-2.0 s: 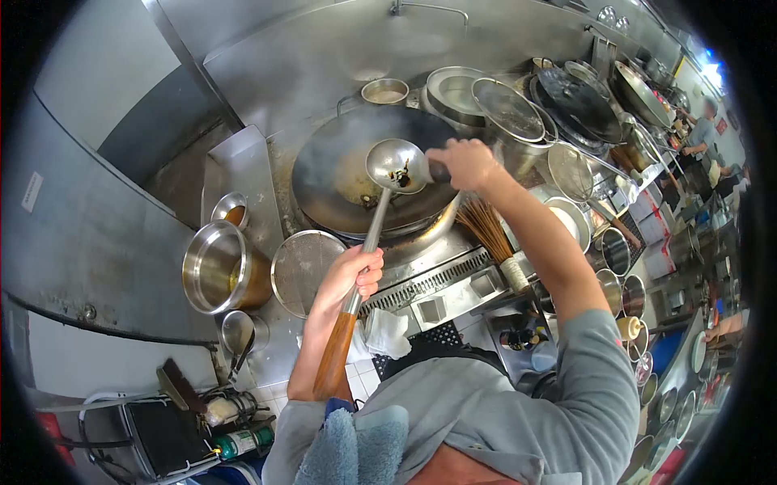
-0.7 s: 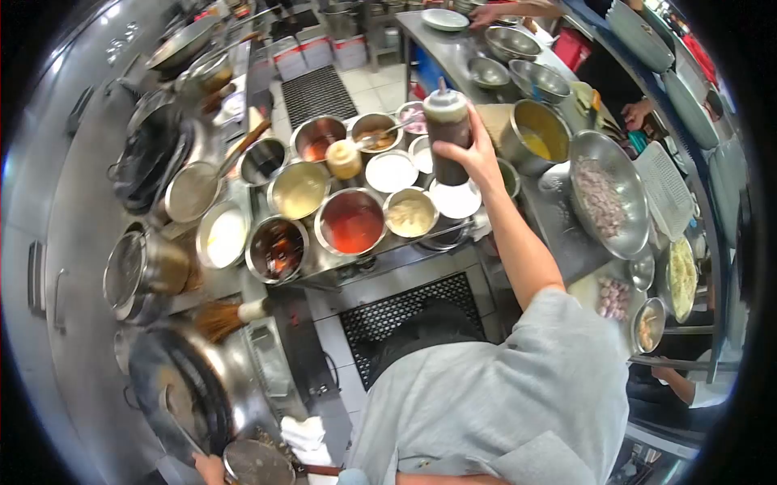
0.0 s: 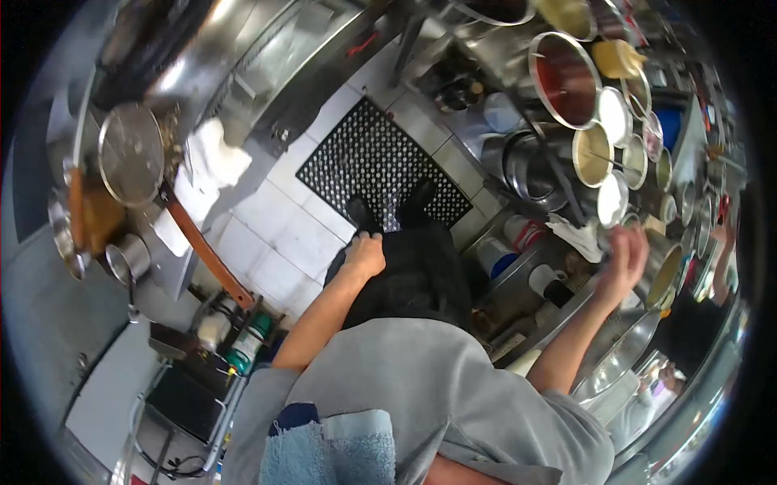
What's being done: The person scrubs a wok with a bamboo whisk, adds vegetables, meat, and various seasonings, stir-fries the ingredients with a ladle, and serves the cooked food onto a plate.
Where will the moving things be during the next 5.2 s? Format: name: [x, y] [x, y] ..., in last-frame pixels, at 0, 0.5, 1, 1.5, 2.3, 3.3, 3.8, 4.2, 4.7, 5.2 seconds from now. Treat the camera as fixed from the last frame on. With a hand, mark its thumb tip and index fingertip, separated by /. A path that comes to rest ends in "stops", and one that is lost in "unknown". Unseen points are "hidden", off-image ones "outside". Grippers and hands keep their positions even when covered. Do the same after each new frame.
long steel ladle with wooden handle: [80, 139] hidden hidden hidden hidden [93, 85] [76, 109] [70, 89] [49, 108] [53, 102]
translucent sauce bottle with red label: hidden [470, 32] [470, 32] [477, 30] [478, 200] hidden hidden hidden hidden hidden
left hand: [380, 252]/[372, 238] [370, 228]/[342, 229] [368, 208]/[348, 211] [364, 188]/[348, 193] [432, 232]/[425, 187] [85, 144]/[77, 134] [75, 124]/[82, 129] [49, 113]/[61, 104] [47, 133]/[57, 122] [42, 122]/[54, 106]
right hand: [621, 236]/[633, 225] [502, 104]/[505, 98] [496, 59]/[513, 54] [484, 27]/[498, 24] [456, 208]/[482, 185] unknown

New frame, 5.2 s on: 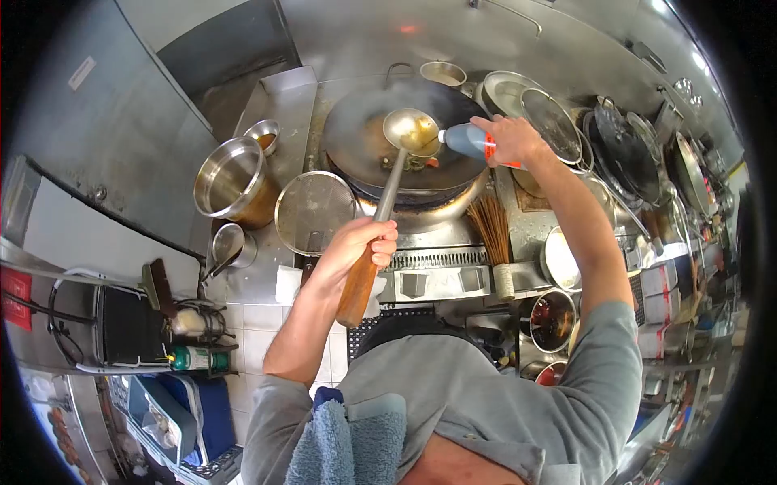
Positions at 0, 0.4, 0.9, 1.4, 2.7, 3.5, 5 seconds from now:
long steel ladle with wooden handle: [387, 202] [378, 201] [375, 195] [378, 195] [405, 217] hidden [342, 208]
translucent sauce bottle with red label: [483, 144] [479, 142] [483, 138] [486, 141] [490, 390] [465, 403] hidden
left hand: [388, 223]/[397, 225] [382, 224]/[388, 223] [377, 217]/[375, 222] [377, 209]/[386, 215] [406, 309]/[413, 268] [448, 408]/[466, 383] [395, 397]/[407, 386]
right hand: [498, 163]/[477, 120] [493, 159]/[471, 117] [498, 157]/[477, 112] [498, 159]/[480, 115] [464, 404]/[514, 380] [458, 402]/[468, 402] [321, 208]/[311, 212]

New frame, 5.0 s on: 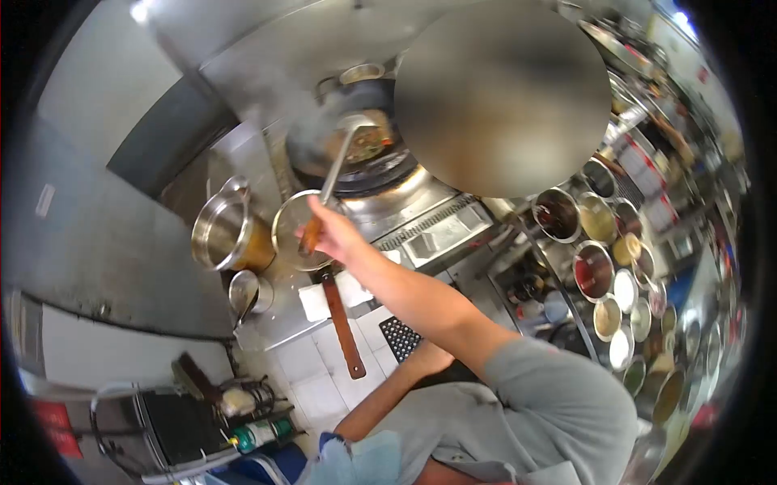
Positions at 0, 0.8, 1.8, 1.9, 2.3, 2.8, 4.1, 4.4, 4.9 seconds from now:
long steel ladle with wooden handle: [333, 179] [420, 113] [429, 129] [432, 127] [419, 128] [413, 129] [413, 44] [421, 22] [548, 48]
left hand: [460, 346]/[465, 331] [408, 155]/[400, 153] [412, 162]/[408, 170] [405, 156]/[401, 164] [407, 161]/[403, 170] [402, 160]/[398, 169] [398, 163]/[387, 150] [405, 217]/[397, 207] [438, 258]/[444, 251]
right hand: [315, 199]/[308, 213] [427, 134]/[428, 131] [463, 157]/[446, 136] [454, 158]/[445, 135] [427, 150]/[421, 135] [421, 155]/[417, 135] [410, 43]/[408, 46] [420, 25]/[423, 29] [547, 60]/[553, 65]

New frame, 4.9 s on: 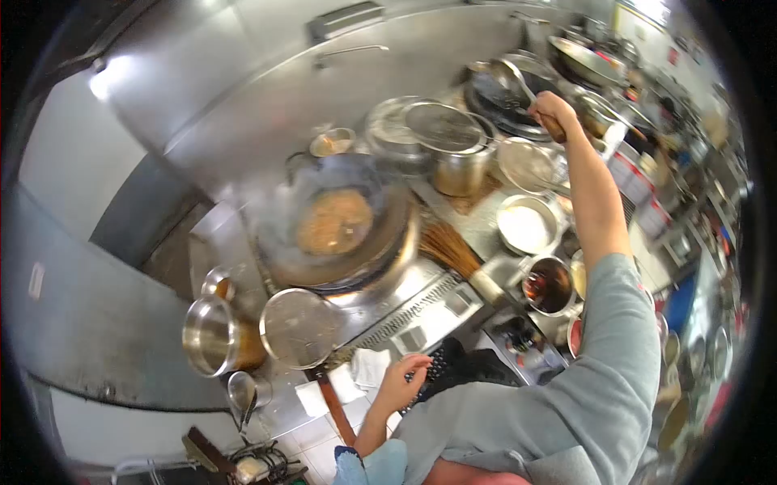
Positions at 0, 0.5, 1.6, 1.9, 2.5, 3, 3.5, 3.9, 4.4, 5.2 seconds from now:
long steel ladle with wooden handle: [528, 93] [627, 182] [577, 272] [578, 271] [581, 272] [586, 273] [575, 239] [426, 233] [375, 247] [402, 233]
left hand: [424, 370]/[430, 361] [513, 339]/[518, 333] [517, 245]/[512, 247] [516, 244]/[512, 247] [515, 245]/[511, 247] [515, 245]/[512, 247] [394, 285]/[380, 273] [372, 289]/[355, 273] [372, 303]/[350, 276] [501, 335]/[495, 331]
right hand: [529, 112]/[536, 117] [623, 194]/[625, 200] [596, 315]/[593, 285] [596, 316]/[591, 289] [598, 312]/[592, 286] [610, 305]/[598, 287] [609, 265]/[590, 248] [447, 253]/[435, 231] [407, 269]/[390, 248] [434, 254]/[413, 230]

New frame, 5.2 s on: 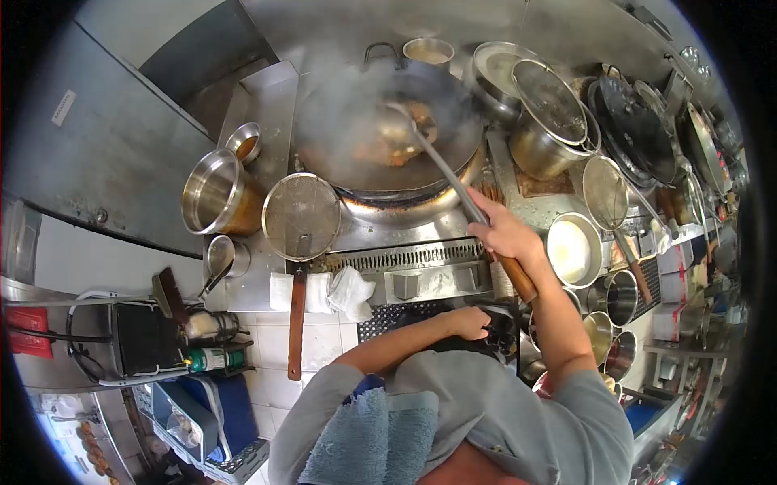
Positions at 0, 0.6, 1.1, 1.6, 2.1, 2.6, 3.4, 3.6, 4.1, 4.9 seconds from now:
long steel ladle with wooden handle: [454, 182] [441, 169] [429, 170] hidden hidden hidden [450, 264] [438, 187] [448, 216] [440, 295]
small steel ingredient bowl: hidden hidden hidden outside outside outside [326, 314] [315, 132] [375, 84] [540, 409]
left hand: [485, 335]/[483, 326] [480, 343]/[478, 336] [477, 338]/[488, 314] [464, 312]/[472, 298] [436, 404]/[440, 396] [435, 464]/[441, 460] [307, 253]/[315, 245] [296, 129]/[289, 130] [356, 94]/[357, 92] [457, 301]/[467, 279]
right hand: [475, 225]/[468, 186] [455, 211]/[458, 171] [457, 239]/[451, 204] [528, 419]/[554, 409] outside outside [487, 290]/[501, 271] [465, 242]/[472, 213] [447, 280]/[464, 253] outside

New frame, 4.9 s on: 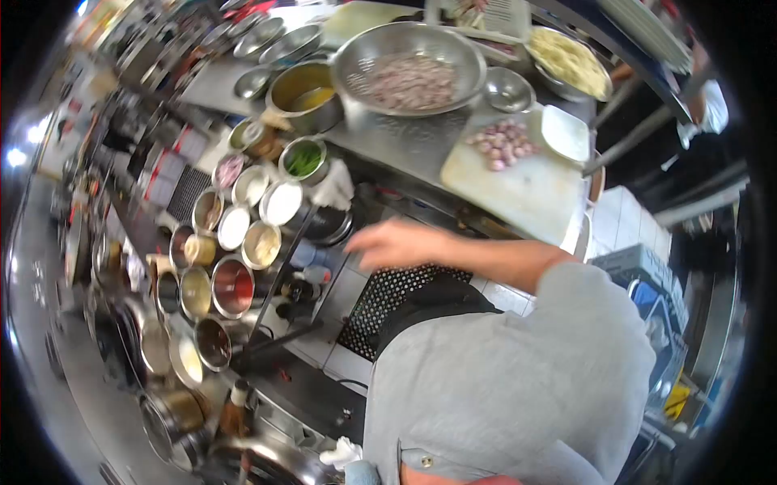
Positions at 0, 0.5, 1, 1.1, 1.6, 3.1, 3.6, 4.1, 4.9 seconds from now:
long steel ladle with wooden handle: [244, 469] hidden hidden hidden hidden [241, 470] outside [225, 466] [218, 461]
large black wok: [261, 470] [261, 470] [261, 470] [261, 470] [261, 470] [261, 470] [261, 470] outside outside
small steel ingredient bowl: [186, 426] [177, 269] [215, 95] [226, 85] [242, 72] hidden hidden hidden hidden
small white dish: [565, 132] [571, 129] [548, 158] [543, 157] [546, 157] hidden hidden hidden hidden
crumpled white cloth: [341, 455] hidden hidden hidden hidden [342, 454] outside outside [262, 482]
left hand: [235, 464]/[227, 465] [181, 335]/[178, 323] [207, 120]/[208, 119] [222, 103]/[222, 103] [236, 93]/[239, 93] [331, 451]/[340, 460] outside outside outside/[260, 484]
right hand: [377, 268]/[359, 253] [564, 161]/[562, 162] [550, 200]/[547, 192] [545, 198]/[542, 190] [544, 203]/[538, 195] [250, 464]/[235, 473] outside [207, 453]/[206, 457] [206, 450]/[206, 458]

